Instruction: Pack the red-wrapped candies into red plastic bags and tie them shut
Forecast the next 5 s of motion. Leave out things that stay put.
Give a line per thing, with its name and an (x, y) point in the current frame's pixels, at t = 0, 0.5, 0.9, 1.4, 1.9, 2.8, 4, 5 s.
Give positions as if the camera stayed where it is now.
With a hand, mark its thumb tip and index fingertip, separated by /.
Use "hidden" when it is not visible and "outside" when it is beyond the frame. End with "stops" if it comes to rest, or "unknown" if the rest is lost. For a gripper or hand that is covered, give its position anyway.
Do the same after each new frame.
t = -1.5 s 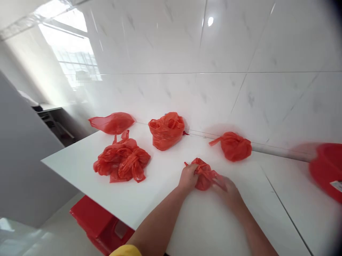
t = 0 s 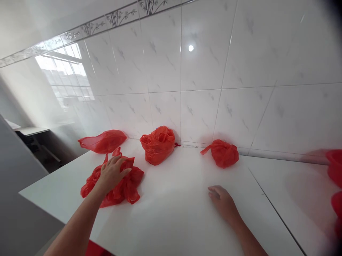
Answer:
large red bag stuffed with plastic bags: (159, 145) (159, 145) (161, 145) (183, 148) stops
thin red plastic bag with handles: hidden hidden hidden hidden (169, 114) (214, 179) (212, 179) (218, 189)
left hand: (129, 168)/(128, 159) (157, 134)/(146, 125) (159, 142)/(152, 138) (175, 145)/(174, 141) (170, 119)/(172, 119) (190, 173)/(191, 172) (189, 180)/(186, 180) (197, 178)/(196, 181)
right hand: (212, 193)/(209, 189) (214, 192)/(209, 188) (216, 190)/(212, 187) (217, 189)/(212, 186) (217, 189)/(212, 186) (240, 181)/(239, 186) (238, 185)/(235, 185) (211, 188)/(206, 180)

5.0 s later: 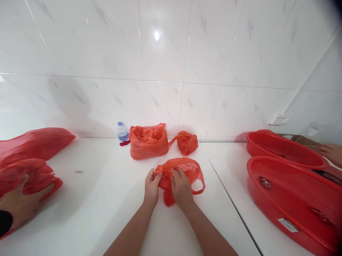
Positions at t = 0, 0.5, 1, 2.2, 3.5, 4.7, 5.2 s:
thin red plastic bag with handles: (180, 176) (176, 175) (173, 185) (173, 186) (171, 179) (177, 183) (178, 183)
red plastic colander basket: (299, 203) (299, 203) (299, 203) (299, 203) (311, 206) (305, 212) (305, 212)
left hand: (161, 171)/(160, 174) (170, 186)/(167, 181) (156, 192)/(163, 182) (170, 200)/(175, 187) (151, 167)/(149, 173) (157, 174)/(157, 174) (155, 173)/(154, 174)
right hand: (174, 177)/(170, 170) (180, 181)/(182, 169) (184, 180)/(183, 183) (186, 170)/(185, 175) (263, 234)/(261, 223) (283, 218)/(270, 200) (272, 203)/(275, 208)

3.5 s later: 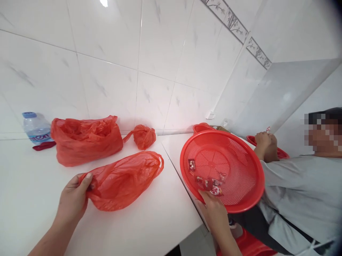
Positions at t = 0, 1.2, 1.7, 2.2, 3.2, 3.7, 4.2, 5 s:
thin red plastic bag with handles: (125, 181) (132, 183) (132, 182) (132, 182) (129, 182) stops
red and white candy packets: (213, 187) hidden hidden (202, 166) (135, 178) stops
shiny red square candy packet: (192, 165) hidden hidden hidden hidden hidden (178, 155) hidden
left hand: (94, 173)/(91, 182) (104, 180)/(104, 180) (101, 179)/(100, 181) (101, 180)/(101, 181) (102, 180)/(103, 179) (103, 180)/(103, 179) (103, 181)/(103, 180) (100, 182)/(101, 182)
right hand: (200, 199)/(199, 192) (210, 183)/(205, 174) (205, 175)/(207, 178) (199, 165)/(201, 164) unknown

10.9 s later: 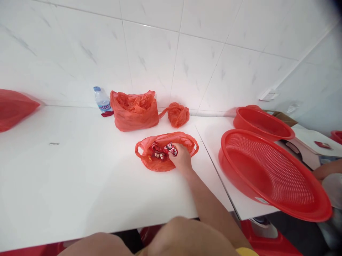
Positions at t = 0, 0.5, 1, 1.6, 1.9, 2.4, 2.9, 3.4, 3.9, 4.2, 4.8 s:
red and white candy packets: (172, 149) (174, 145) (175, 145) (174, 145) (175, 145) (173, 147) (166, 144) (156, 148) (161, 149) (158, 147) (168, 146)
right hand: (171, 152)/(172, 145) (174, 149)/(175, 142) (175, 149)/(175, 142) (174, 149)/(175, 143) (174, 149)/(175, 143) (173, 150)/(173, 144) (168, 147)/(167, 143) (162, 154)/(161, 148) (166, 149)/(163, 151) (170, 147)/(165, 148) (173, 148)/(175, 139)

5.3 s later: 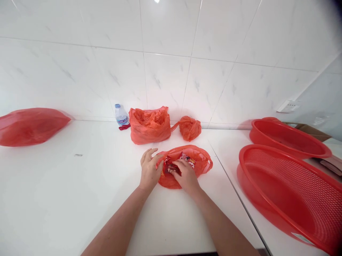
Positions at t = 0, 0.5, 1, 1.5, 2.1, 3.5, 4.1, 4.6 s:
dark red candy with white lettering: (172, 169) (182, 161) (183, 162) (181, 165) (183, 163) (177, 166) stops
right hand: (175, 171)/(172, 163) (184, 162)/(181, 160) (186, 162)/(184, 159) (181, 166)/(177, 162) (184, 163)/(182, 159) (178, 167)/(177, 163) (181, 167)/(178, 161) (178, 167)/(177, 159)

